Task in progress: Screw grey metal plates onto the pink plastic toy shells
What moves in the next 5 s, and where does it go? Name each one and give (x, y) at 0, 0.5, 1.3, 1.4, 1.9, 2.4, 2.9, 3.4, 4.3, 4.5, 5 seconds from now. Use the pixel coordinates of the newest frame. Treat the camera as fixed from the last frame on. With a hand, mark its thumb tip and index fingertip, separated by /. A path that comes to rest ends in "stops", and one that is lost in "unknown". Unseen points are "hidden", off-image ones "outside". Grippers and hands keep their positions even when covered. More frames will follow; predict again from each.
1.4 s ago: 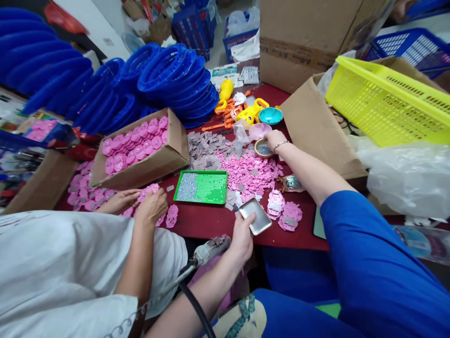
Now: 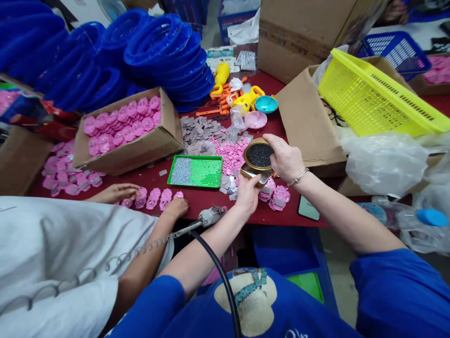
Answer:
small rectangular metal tin: (255, 176) (257, 176) (254, 179) (254, 180) (255, 180) (255, 177) (255, 181) (254, 178) (255, 176) (255, 180) (253, 185)
round gold tin of screws: (259, 155) (259, 157) (257, 162) (257, 163) (258, 163) (258, 160) (258, 163) (257, 163) (266, 151) (270, 147) (269, 128)
left hand: (263, 175)/(251, 167) (267, 174)/(254, 164) (265, 176)/(251, 168) (265, 177)/(252, 169) (264, 178)/(252, 170) (266, 178)/(253, 169) (266, 178)/(252, 171) (265, 178)/(252, 167) (259, 183)/(250, 170) (257, 186)/(252, 171) (254, 193)/(247, 177)
right hand: (274, 153)/(262, 136) (273, 154)/(261, 140) (270, 159)/(257, 148) (270, 159)/(258, 148) (272, 159)/(259, 149) (272, 159)/(259, 148) (272, 157)/(260, 147) (272, 156)/(258, 147) (279, 153)/(270, 136) (280, 149)/(275, 132) (272, 132)/(275, 128)

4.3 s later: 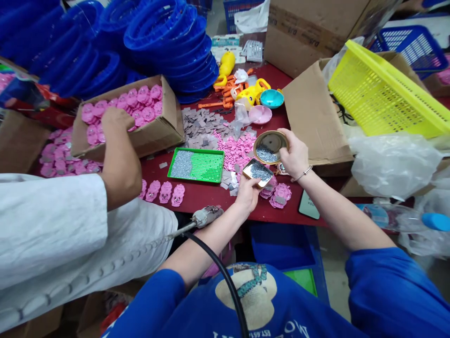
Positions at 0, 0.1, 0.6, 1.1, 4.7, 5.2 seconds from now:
small rectangular metal tin: (258, 173) (258, 176) (255, 181) (253, 190) hidden hidden
round gold tin of screws: (271, 147) (274, 143) (274, 124) (260, 130) hidden hidden
left hand: (261, 180)/(252, 166) (259, 182)/(254, 167) (256, 190)/(249, 172) (255, 197)/(248, 180) unknown
right hand: (284, 150)/(276, 132) (285, 146)/(280, 128) (277, 128)/(280, 124) (265, 128)/(270, 127) unknown

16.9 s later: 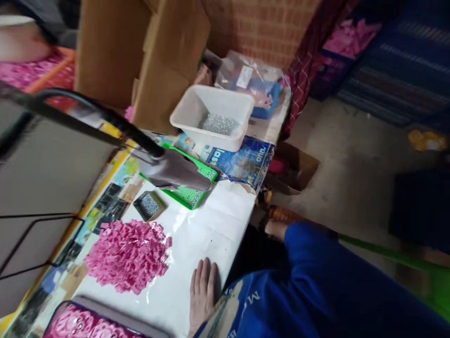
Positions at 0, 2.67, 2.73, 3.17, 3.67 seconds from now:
left hand: (221, 289)/(213, 267) (262, 197)/(258, 181) (266, 199)/(259, 183) unknown

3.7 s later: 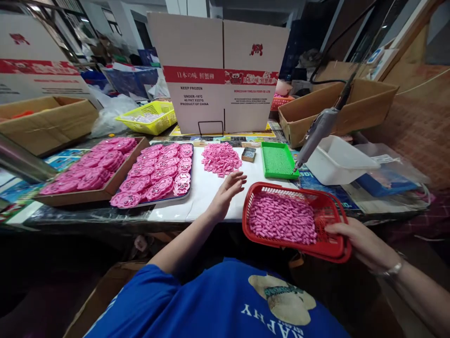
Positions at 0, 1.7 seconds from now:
left hand: (243, 180)/(245, 173) (250, 180)/(252, 180)

